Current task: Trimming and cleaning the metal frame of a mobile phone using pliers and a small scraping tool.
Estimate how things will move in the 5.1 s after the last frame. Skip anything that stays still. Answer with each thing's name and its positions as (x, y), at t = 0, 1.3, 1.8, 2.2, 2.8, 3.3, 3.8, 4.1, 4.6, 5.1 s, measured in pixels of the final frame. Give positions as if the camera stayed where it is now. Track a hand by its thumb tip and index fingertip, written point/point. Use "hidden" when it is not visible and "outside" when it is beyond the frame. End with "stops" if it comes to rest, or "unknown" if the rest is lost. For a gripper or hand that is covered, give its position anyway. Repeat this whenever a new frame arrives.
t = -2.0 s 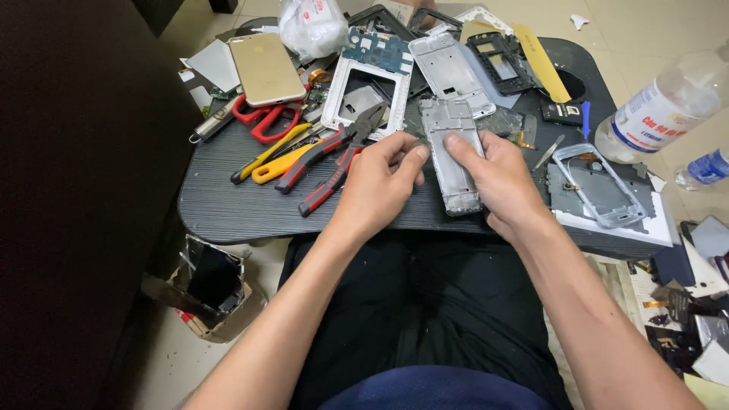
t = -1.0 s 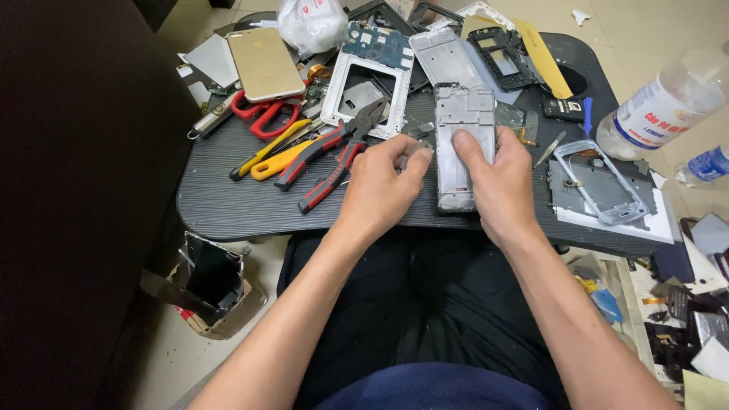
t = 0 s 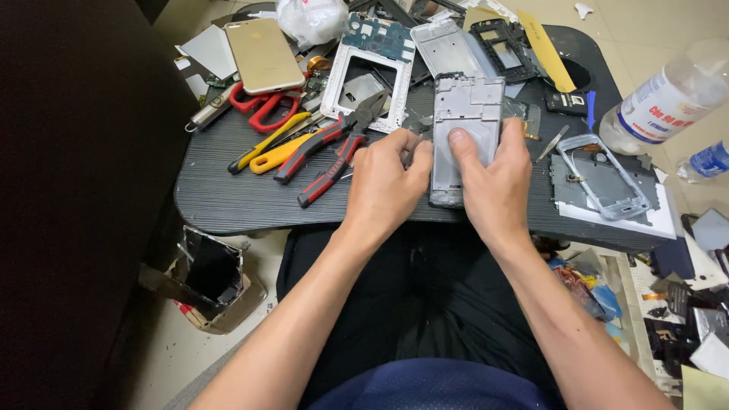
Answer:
silver metal phone frame: (465, 141) (465, 142) (464, 142) (465, 141) (461, 143) (461, 144) (461, 144) (474, 147) (463, 167) (463, 172)
left hand: (421, 147)/(424, 160) (427, 154)/(422, 162) (428, 152)/(424, 161) (426, 149)/(424, 158) (423, 139)/(425, 147) (422, 142)/(426, 147) (423, 142)/(427, 149) (423, 147)/(421, 150) (396, 167)/(388, 153) (378, 151)/(381, 136)
right hand: (452, 130)/(476, 139) (452, 133)/(476, 141) (450, 131)/(474, 143) (449, 131)/(476, 144) (448, 132)/(474, 144) (448, 132)/(472, 142) (450, 133)/(473, 141) (471, 132)/(504, 126) (465, 156)/(494, 147) (446, 141)/(443, 122)

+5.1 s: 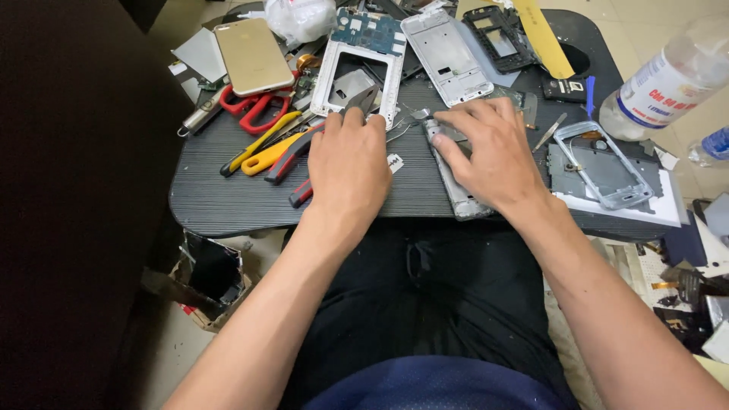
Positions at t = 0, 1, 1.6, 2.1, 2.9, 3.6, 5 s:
thin metal tweezers: (392, 136) (414, 169) (410, 148) (408, 146) (408, 154) (416, 167) (416, 170)
left hand: (371, 151)/(373, 136) (401, 180)/(397, 173) (406, 159)/(405, 160) (406, 162)/(407, 166) (406, 167)/(405, 170) (409, 170)/(404, 185) (409, 176)/(400, 194)
right hand: (438, 137)/(435, 118) (425, 144)/(438, 122) (428, 138)/(438, 120) (434, 136)/(438, 120) (433, 168)/(428, 124) (443, 151)/(424, 123) (444, 149)/(422, 120)

